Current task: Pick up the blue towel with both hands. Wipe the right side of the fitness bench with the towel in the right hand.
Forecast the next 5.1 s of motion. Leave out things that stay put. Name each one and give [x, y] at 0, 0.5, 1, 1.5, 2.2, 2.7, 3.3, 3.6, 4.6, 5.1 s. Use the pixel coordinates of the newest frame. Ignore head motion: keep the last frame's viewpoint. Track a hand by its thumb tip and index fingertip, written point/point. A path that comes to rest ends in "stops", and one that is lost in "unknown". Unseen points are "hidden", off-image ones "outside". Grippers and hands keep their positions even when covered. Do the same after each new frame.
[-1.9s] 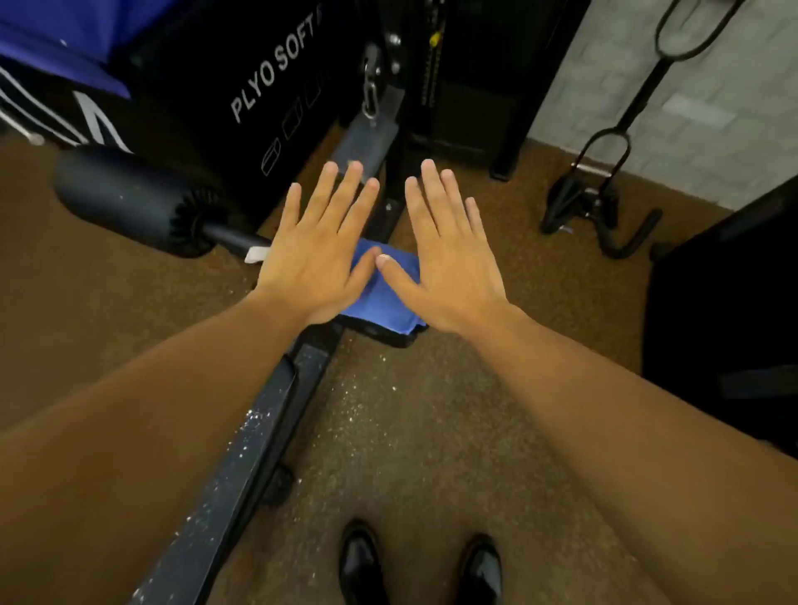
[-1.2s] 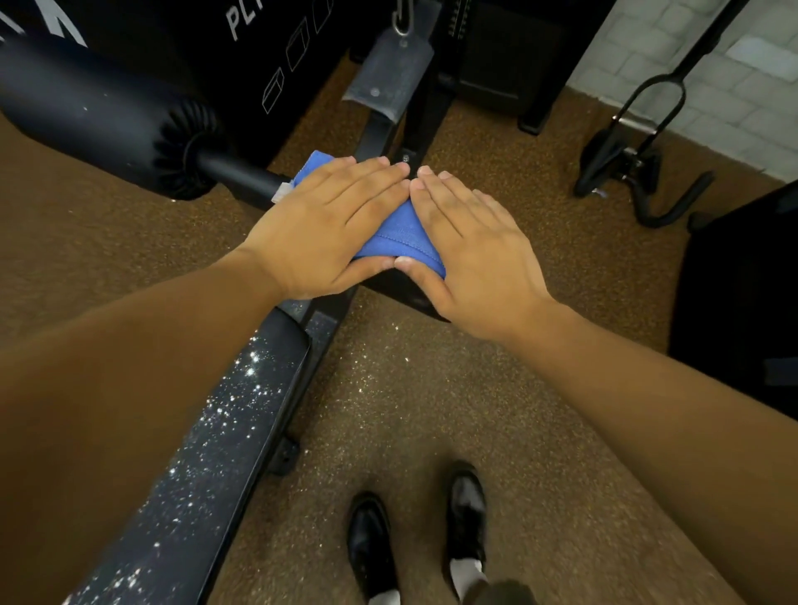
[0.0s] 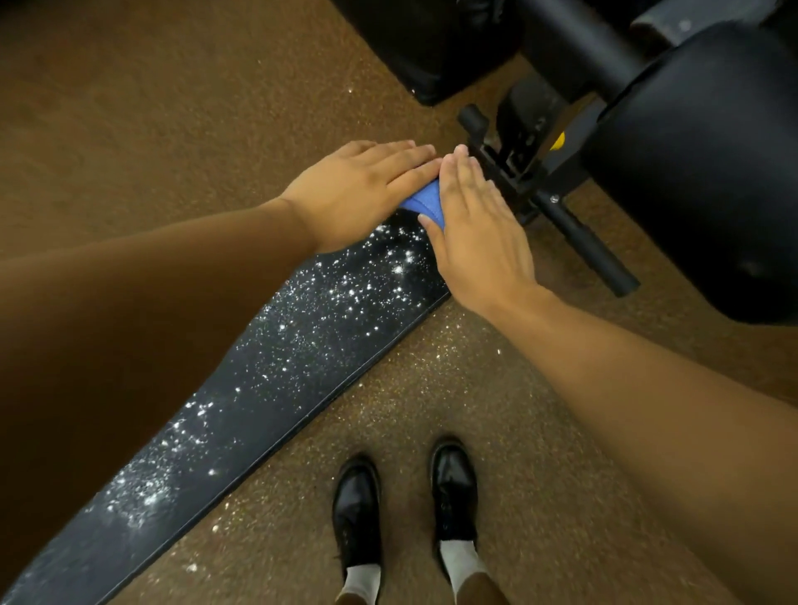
blue towel: [429, 200] [404, 219] [400, 219] [396, 228] [403, 238] [410, 227] [413, 215] [389, 225] [385, 224] [379, 232]
left hand: [388, 198]/[432, 156] [399, 235]/[409, 189] [395, 227]/[385, 170] [325, 284]/[273, 258] [315, 293]/[270, 266] stops
right hand: [425, 213]/[454, 151] [402, 242]/[419, 193] [404, 245]/[410, 182] [394, 260]/[373, 208] [400, 256]/[388, 208] [410, 248]/[394, 203] [404, 223]/[402, 173] [384, 245]/[376, 197] [377, 241]/[371, 191] [378, 252]/[368, 203]

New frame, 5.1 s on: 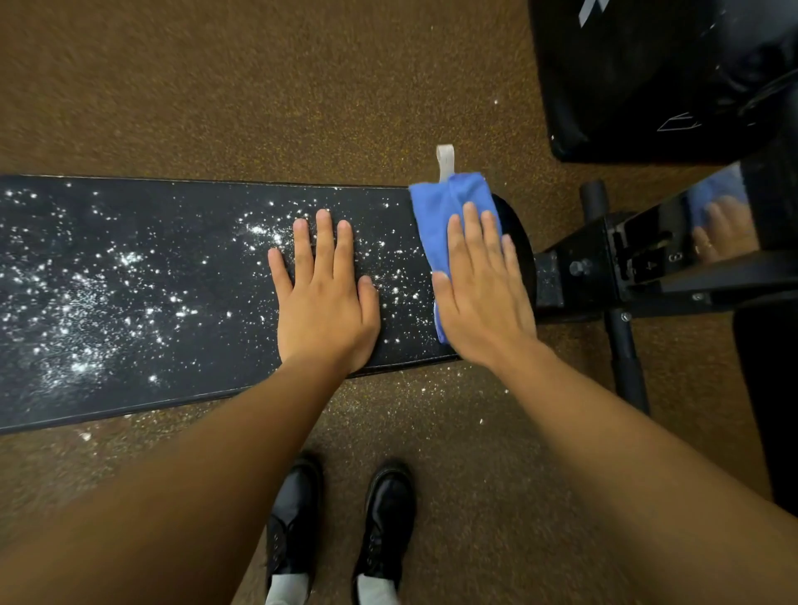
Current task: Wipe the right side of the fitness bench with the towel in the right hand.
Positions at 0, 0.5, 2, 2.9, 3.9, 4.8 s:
blue towel: [459, 252] [457, 259] [457, 268] [472, 262] [472, 241] [465, 245]
right hand: [443, 269]/[463, 217] [442, 277]/[460, 223] [448, 287]/[465, 232] [460, 271]/[485, 221] [454, 241]/[488, 195] [446, 246]/[481, 198]

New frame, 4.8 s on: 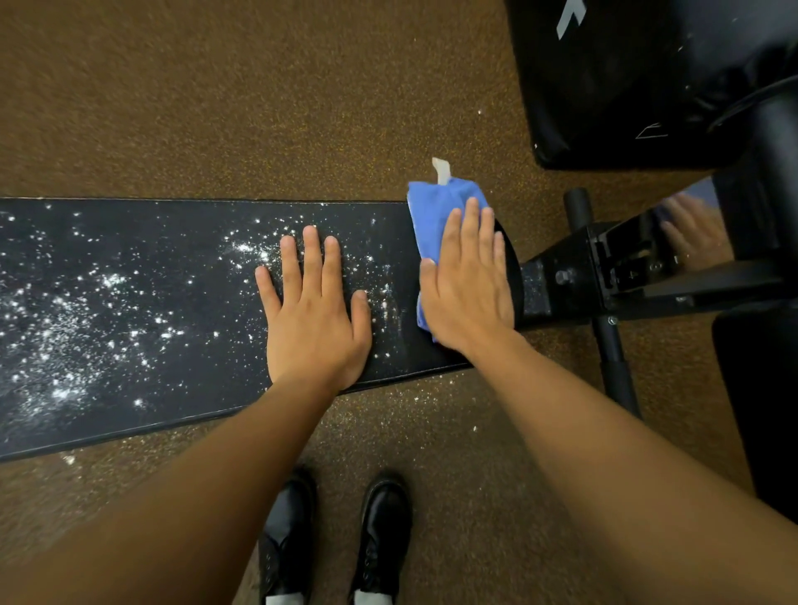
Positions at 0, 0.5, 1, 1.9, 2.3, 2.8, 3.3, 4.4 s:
blue towel: [451, 257] [441, 254] [433, 253] [431, 255] [438, 249] [432, 251] [395, 252] [400, 262]
left hand: [355, 287]/[322, 236] [355, 288]/[322, 237] [356, 289]/[323, 238] [355, 287]/[322, 236] [356, 288]/[322, 236] [356, 289]/[322, 236] [353, 286]/[320, 237] [250, 293]/[223, 232]
right hand: [432, 258]/[465, 211] [427, 253]/[457, 202] [414, 262]/[441, 209] [412, 266]/[435, 212] [422, 249]/[453, 199] [413, 257]/[442, 208] [376, 251]/[404, 198] [379, 268]/[400, 213]

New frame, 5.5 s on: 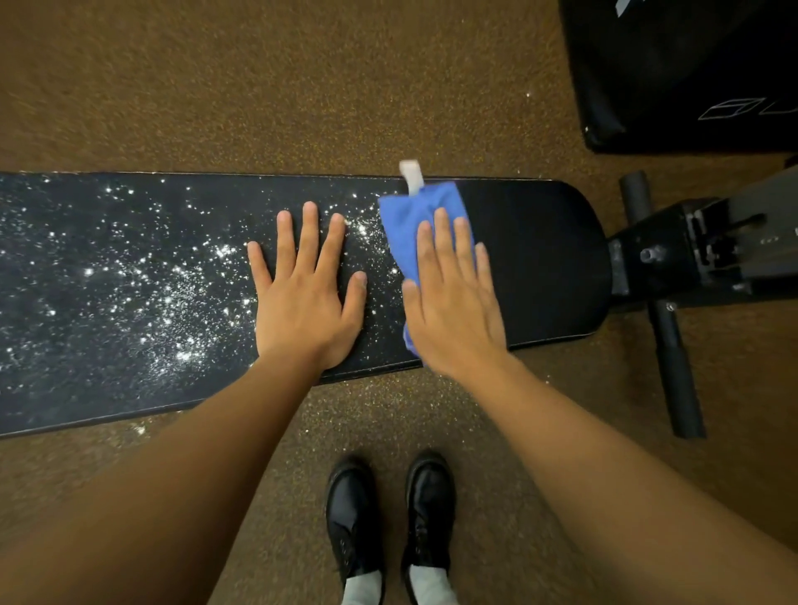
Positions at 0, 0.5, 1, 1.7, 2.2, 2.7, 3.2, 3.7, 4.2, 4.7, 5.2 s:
blue towel: [434, 269] [434, 272] [454, 279] [457, 228] [459, 231] [435, 232] [434, 232] [425, 237] [409, 251] [413, 260] [417, 281]
right hand: [412, 280]/[431, 224] [417, 287]/[433, 230] [443, 293]/[454, 237] [442, 222]/[471, 173] [444, 223]/[472, 174] [417, 229]/[447, 179] [412, 233]/[443, 182] [403, 244]/[431, 191] [390, 260]/[411, 204] [396, 269]/[417, 216] [400, 294]/[413, 236]

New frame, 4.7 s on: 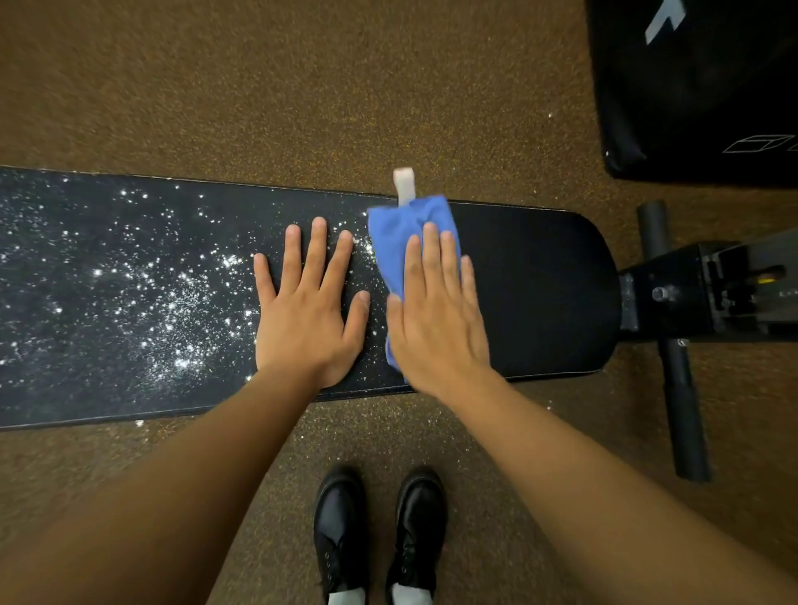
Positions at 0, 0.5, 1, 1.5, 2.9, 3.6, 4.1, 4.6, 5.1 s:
blue towel: [419, 282] [421, 303] [422, 322] [433, 325] [430, 303] [444, 258] [434, 255] [435, 253] [439, 250]
right hand: [400, 290]/[426, 237] [403, 316]/[420, 258] [404, 337]/[423, 280] [411, 336]/[432, 282] [417, 311]/[437, 258] [420, 253]/[461, 205] [413, 250]/[454, 203] [413, 244]/[454, 196] [417, 242]/[453, 192]

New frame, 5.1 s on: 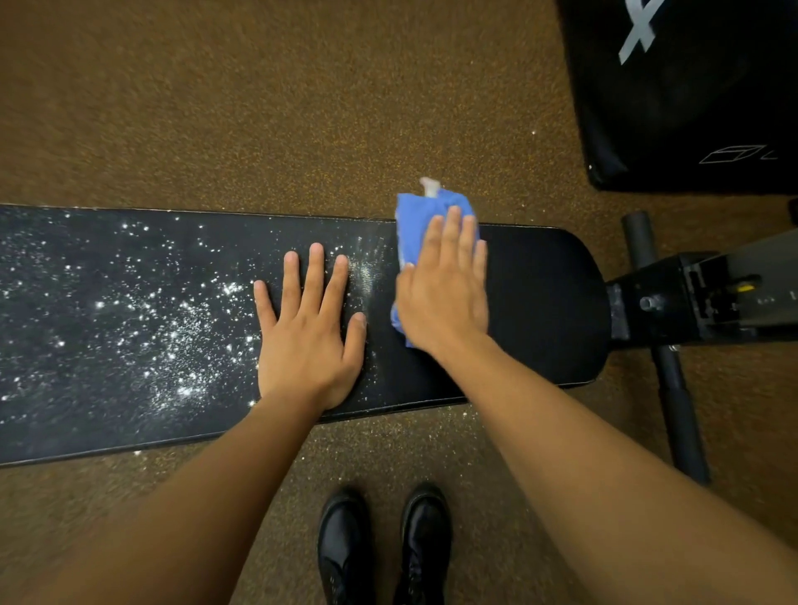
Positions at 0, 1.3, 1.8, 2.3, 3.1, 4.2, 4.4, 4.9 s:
blue towel: [433, 269] [404, 328] [400, 315] [397, 303] [387, 278] [354, 277] [346, 331] [375, 347]
left hand: [356, 311]/[336, 256] [353, 311]/[335, 257] [314, 312]/[290, 253] [283, 316]/[260, 259] stops
right hand: [411, 263]/[444, 214] [388, 344]/[401, 291] [377, 317]/[403, 264] [369, 302]/[396, 247] [364, 269]/[389, 222] [329, 270]/[358, 220] [328, 339]/[342, 283] [360, 351]/[376, 295]

